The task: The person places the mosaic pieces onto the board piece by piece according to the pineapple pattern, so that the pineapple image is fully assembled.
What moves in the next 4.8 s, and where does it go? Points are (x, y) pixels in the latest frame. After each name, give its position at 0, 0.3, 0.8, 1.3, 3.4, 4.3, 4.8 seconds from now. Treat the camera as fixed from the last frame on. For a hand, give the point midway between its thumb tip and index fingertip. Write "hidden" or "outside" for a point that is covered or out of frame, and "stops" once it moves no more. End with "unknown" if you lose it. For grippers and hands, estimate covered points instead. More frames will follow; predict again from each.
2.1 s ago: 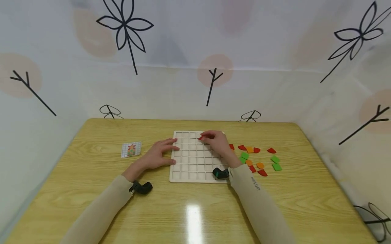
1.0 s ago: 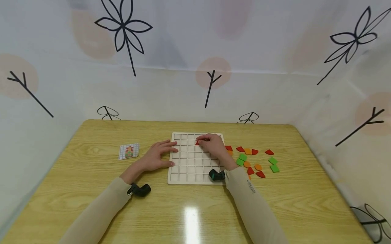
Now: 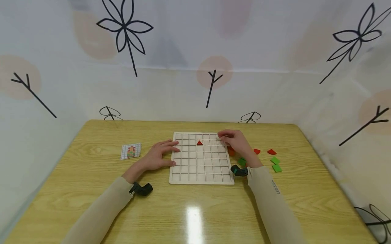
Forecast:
orange square mosaic piece: (250, 151) (250, 151) (250, 151) (249, 149) (199, 148) stops

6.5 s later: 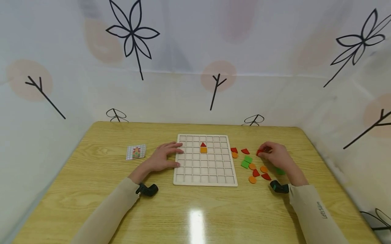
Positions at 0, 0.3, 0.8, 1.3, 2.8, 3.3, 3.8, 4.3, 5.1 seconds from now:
red quarter-circle mosaic piece: (259, 152) (254, 149) (230, 147) (213, 148) hidden (210, 150) stops
right hand: (268, 153) (263, 150) (240, 147) (222, 149) unknown

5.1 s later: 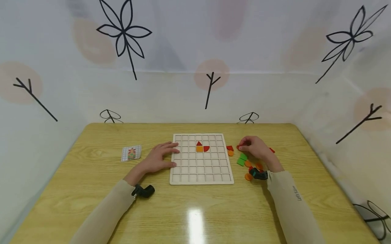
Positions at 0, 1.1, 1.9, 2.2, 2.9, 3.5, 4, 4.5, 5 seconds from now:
red quarter-circle mosaic piece: (239, 147) hidden (193, 147) stops

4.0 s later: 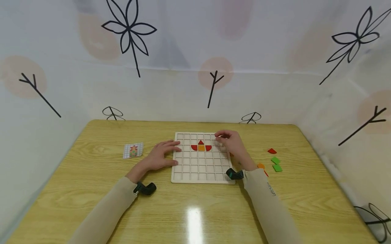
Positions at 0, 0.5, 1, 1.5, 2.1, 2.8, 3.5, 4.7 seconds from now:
orange round mosaic piece: (232, 153) (232, 153) (232, 153) (233, 151) (235, 150) (237, 147) (209, 146) (202, 154)
right hand: (224, 138) (243, 147) (240, 151) (240, 151) (243, 150) (245, 148) (219, 146) (209, 153)

